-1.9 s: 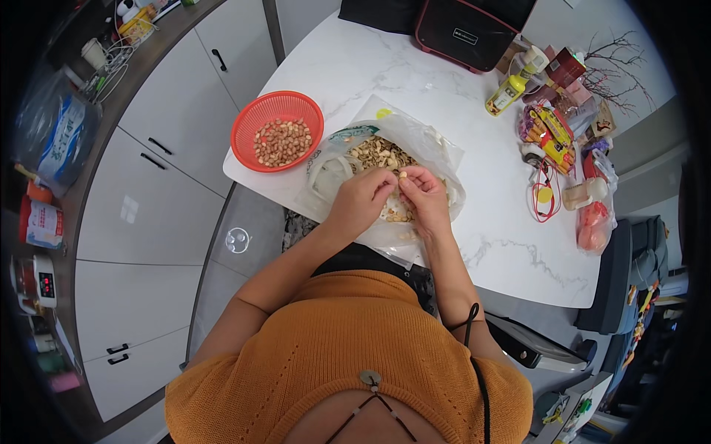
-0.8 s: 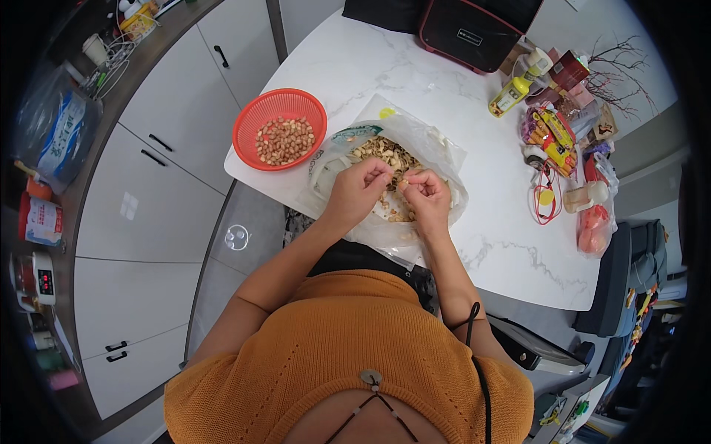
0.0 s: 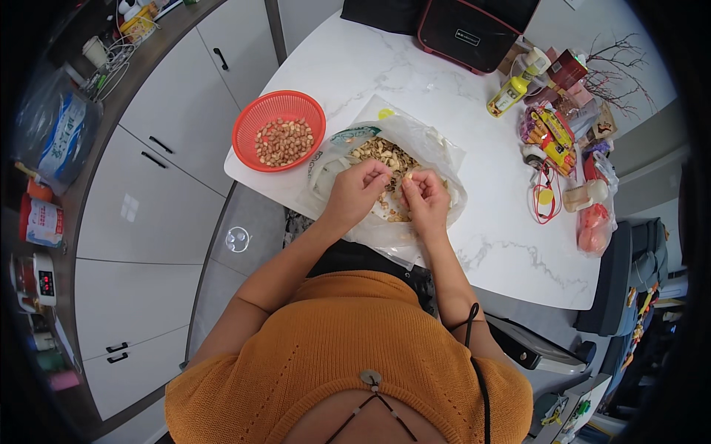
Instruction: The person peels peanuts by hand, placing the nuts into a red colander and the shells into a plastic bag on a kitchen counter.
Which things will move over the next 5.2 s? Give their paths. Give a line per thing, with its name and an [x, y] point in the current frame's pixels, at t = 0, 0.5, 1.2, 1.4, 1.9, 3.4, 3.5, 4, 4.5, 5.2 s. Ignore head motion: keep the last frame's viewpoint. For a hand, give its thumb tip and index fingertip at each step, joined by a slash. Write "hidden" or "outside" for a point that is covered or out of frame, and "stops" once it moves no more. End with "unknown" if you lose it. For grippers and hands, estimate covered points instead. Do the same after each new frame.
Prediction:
peanut in shell: [408, 175] [399, 181] [395, 180] [394, 179] [388, 168] [399, 173] [399, 174] [400, 174] [404, 175] [398, 179]
left hand: [384, 178]/[387, 175] [393, 177]/[395, 184] [389, 177]/[392, 183] [387, 176]/[391, 181] [382, 166]/[391, 167] [345, 135]/[353, 131] [353, 140]/[362, 137] [390, 173]/[397, 169] [388, 174]/[395, 171] [393, 180]/[397, 179]

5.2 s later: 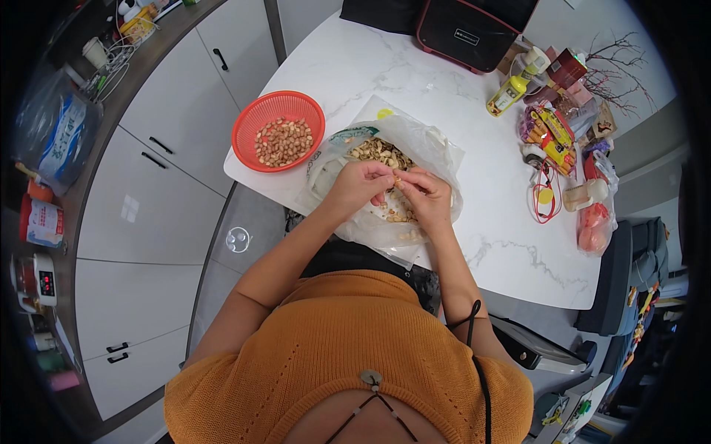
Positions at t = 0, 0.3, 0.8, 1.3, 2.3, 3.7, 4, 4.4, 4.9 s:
left hand: [392, 180]/[396, 179] [391, 180]/[393, 180] [385, 177]/[387, 177] [386, 174]/[391, 175] [324, 126]/[333, 113] [373, 168]/[381, 160] [381, 179]/[387, 171] stops
right hand: [399, 184]/[398, 172] [398, 184]/[395, 174] [392, 178]/[387, 170] [395, 175]/[391, 165] [409, 194]/[408, 186] [400, 189]/[397, 176] [397, 188]/[396, 174] [402, 181]/[399, 170] [409, 178]/[404, 178]

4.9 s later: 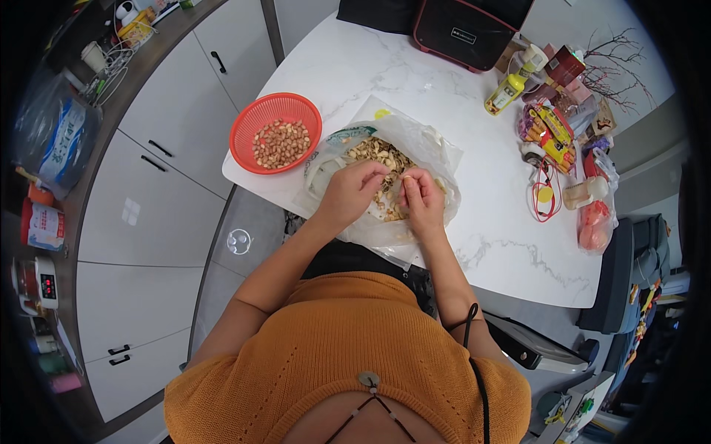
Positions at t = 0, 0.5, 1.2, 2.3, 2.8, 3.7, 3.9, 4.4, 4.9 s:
peanut in shell: [402, 176] [406, 181] [398, 182] [394, 184] [389, 178] [381, 169] [386, 163] hidden hidden
left hand: [378, 180]/[383, 172] [379, 178]/[386, 171] [376, 177]/[383, 171] [389, 184]/[390, 186] [381, 177]/[388, 182] [374, 165]/[383, 167] [377, 160]/[384, 158] [295, 116]/[297, 109] [339, 146]/[339, 136]
right hand: [406, 178]/[401, 178] [409, 181]/[405, 180] [397, 185]/[395, 176] [393, 188]/[397, 183] [395, 182]/[400, 177] [392, 182]/[391, 170] [400, 178]/[398, 168] [397, 210]/[403, 199] [396, 182]/[394, 172]

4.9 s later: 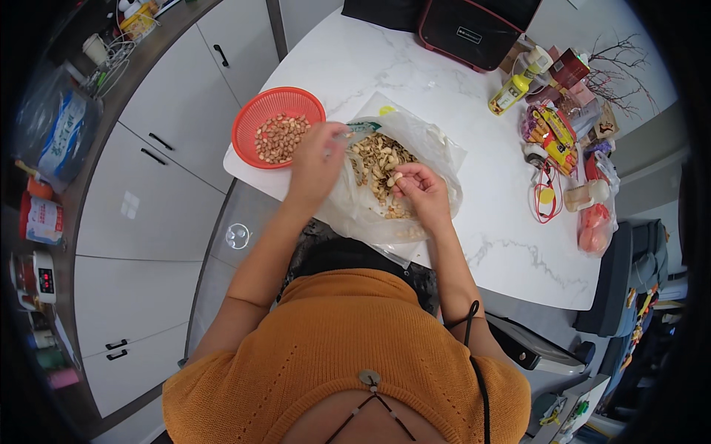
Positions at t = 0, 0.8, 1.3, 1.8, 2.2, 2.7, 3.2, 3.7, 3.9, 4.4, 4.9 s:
peanut in shell: [397, 176] [391, 174] [395, 178] [401, 179] [401, 179] [401, 180] [400, 179] [395, 174] [395, 170] [398, 169] [404, 161]
left hand: [342, 141]/[342, 131] [383, 172]/[387, 170] [390, 179]/[391, 176] [384, 170]/[387, 167] [386, 172]/[389, 169] [388, 173]/[390, 175] [394, 182]/[397, 177] [391, 174]/[392, 172] [391, 171]/[391, 171] [391, 167]/[391, 167] [384, 162]/[387, 158]
right hand: [399, 179]/[396, 169] [391, 190]/[395, 183] [388, 186]/[397, 170] [397, 183]/[400, 188] [396, 185]/[400, 186] [396, 186]/[402, 183] [391, 186]/[409, 183] [395, 180]/[400, 178] [398, 175]/[399, 179] [407, 164]/[398, 180] [411, 162]/[405, 167]

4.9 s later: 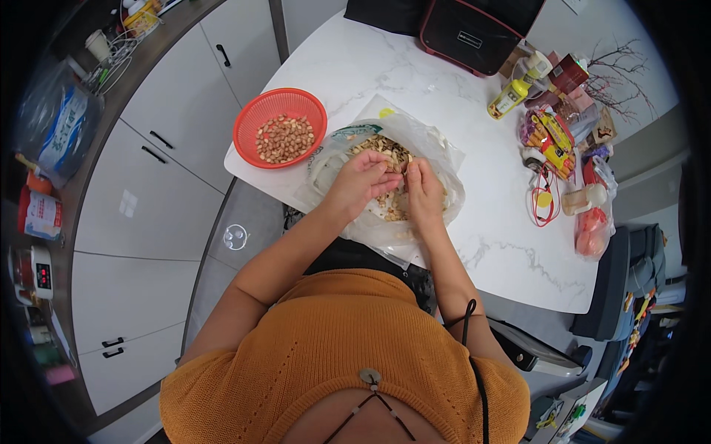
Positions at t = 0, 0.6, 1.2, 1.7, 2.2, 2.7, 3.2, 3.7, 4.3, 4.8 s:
left hand: [384, 164]/[388, 160] [378, 160]/[386, 153] [316, 122]/[322, 99] [275, 124]/[277, 104] [357, 149]/[363, 135] [386, 182]/[391, 174] [383, 177]/[387, 172] [383, 176]/[387, 171] [396, 174]/[395, 191] [390, 168]/[395, 185]
right hand: [411, 164]/[405, 169] [405, 173]/[408, 168] [402, 215]/[409, 203] [407, 205]/[405, 194] [397, 201]/[404, 194] [393, 186]/[390, 186] [395, 186]/[398, 189] [400, 180]/[399, 185] [393, 190]/[400, 187] [394, 189]/[399, 180]

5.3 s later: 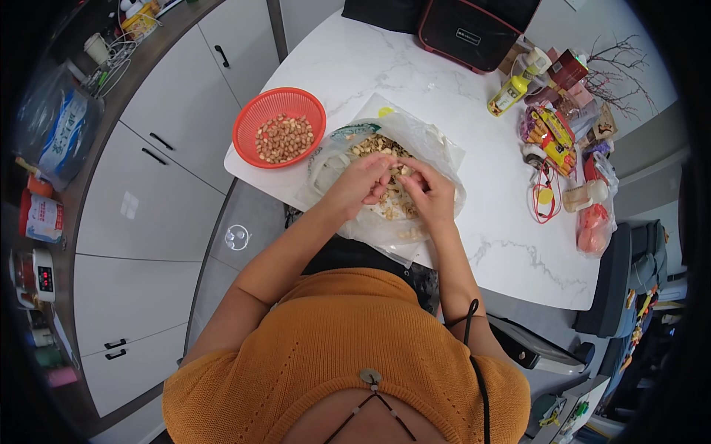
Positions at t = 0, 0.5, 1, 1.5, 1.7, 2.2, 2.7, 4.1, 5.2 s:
left hand: [385, 160]/[397, 165] [297, 106]/[299, 103] [314, 121]/[311, 115] [384, 179]/[389, 169] [383, 177]/[387, 168] [381, 176]/[384, 168] [380, 176]/[385, 168] [396, 179]/[397, 187] [387, 169]/[398, 173]
right hand: [401, 178]/[405, 163] [409, 210]/[413, 201] [406, 208]/[408, 200] [404, 181]/[398, 170] [407, 180]/[397, 173] [403, 181]/[396, 171] [403, 181]/[399, 177] [404, 186]/[406, 180] [403, 181]/[401, 169]

